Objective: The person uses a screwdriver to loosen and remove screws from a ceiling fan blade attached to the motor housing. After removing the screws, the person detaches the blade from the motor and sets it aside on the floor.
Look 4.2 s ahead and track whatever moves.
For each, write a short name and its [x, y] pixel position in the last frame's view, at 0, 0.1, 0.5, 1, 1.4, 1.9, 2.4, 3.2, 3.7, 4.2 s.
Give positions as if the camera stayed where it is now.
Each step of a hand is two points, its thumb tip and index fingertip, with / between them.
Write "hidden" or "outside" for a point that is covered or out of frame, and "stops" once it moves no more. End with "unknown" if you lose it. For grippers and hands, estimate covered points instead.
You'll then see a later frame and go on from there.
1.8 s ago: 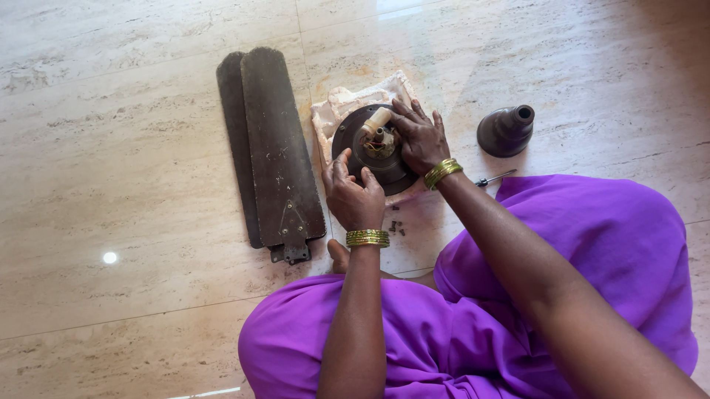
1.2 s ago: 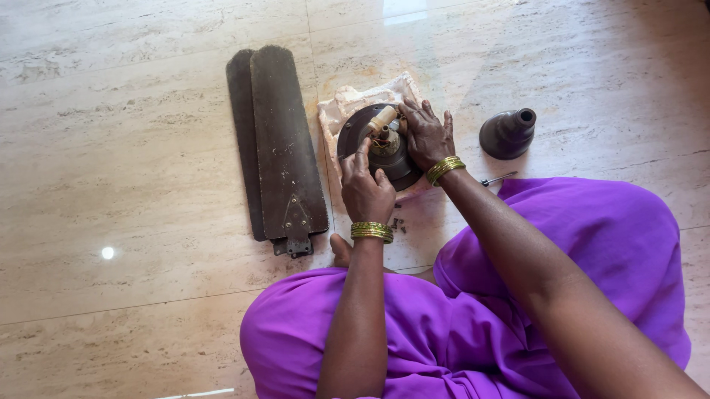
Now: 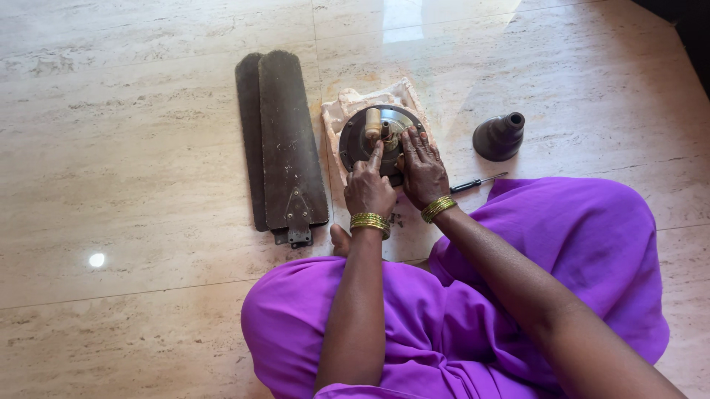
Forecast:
small brown cleaning rag: [401, 163] [400, 164] [385, 152] [348, 145] hidden hidden hidden [411, 151] [400, 115] [390, 106]
left hand: [384, 181]/[378, 143] [380, 173]/[369, 146] [346, 163]/[337, 152] [338, 166]/[333, 154] [337, 165]/[333, 155] [345, 168]/[341, 160] [384, 178]/[373, 142] [382, 183]/[358, 152] stops
right hand: [400, 161]/[405, 132] [400, 163]/[407, 133] [377, 188]/[378, 158] [346, 188]/[342, 158] [342, 153]/[328, 126] [349, 185]/[343, 159] [403, 187]/[395, 155] [404, 186]/[416, 147] [411, 122]/[397, 109] [400, 116]/[385, 101]

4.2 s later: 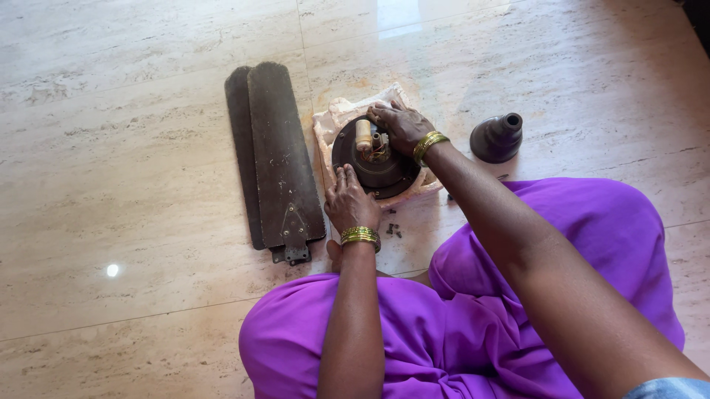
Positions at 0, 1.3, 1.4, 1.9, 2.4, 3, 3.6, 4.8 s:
small brown cleaning rag: [375, 112] [378, 157] [379, 157] [334, 158] [322, 143] [372, 170] [408, 132] [404, 123]
left hand: [371, 196]/[346, 164] [325, 177]/[311, 169] [325, 178]/[310, 169] [321, 182]/[309, 174] [324, 182]/[314, 176] [353, 188]/[340, 177] [380, 188]/[344, 160] [382, 190]/[346, 161]
right hand: [385, 122]/[370, 107] [371, 211]/[376, 166] [371, 212]/[375, 166] [341, 200]/[334, 161] [334, 186]/[321, 149] [372, 220]/[373, 175] [405, 158]/[408, 129] [413, 151]/[401, 121]

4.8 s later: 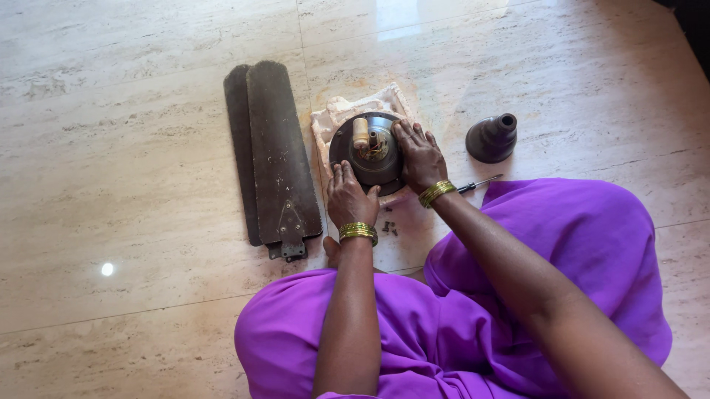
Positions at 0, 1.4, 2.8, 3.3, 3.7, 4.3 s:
small brown cleaning rag: [399, 125] [365, 139] [388, 134] [429, 144] [406, 153] [413, 141]
left hand: [378, 191]/[343, 162] [360, 179]/[344, 169] [380, 185]/[364, 164] [370, 178]/[359, 167] stops
right hand: [409, 153]/[396, 124] [365, 127]/[370, 128] [402, 133]/[401, 129] [435, 140]/[432, 139] [384, 190]/[395, 154] [393, 164]/[391, 139]

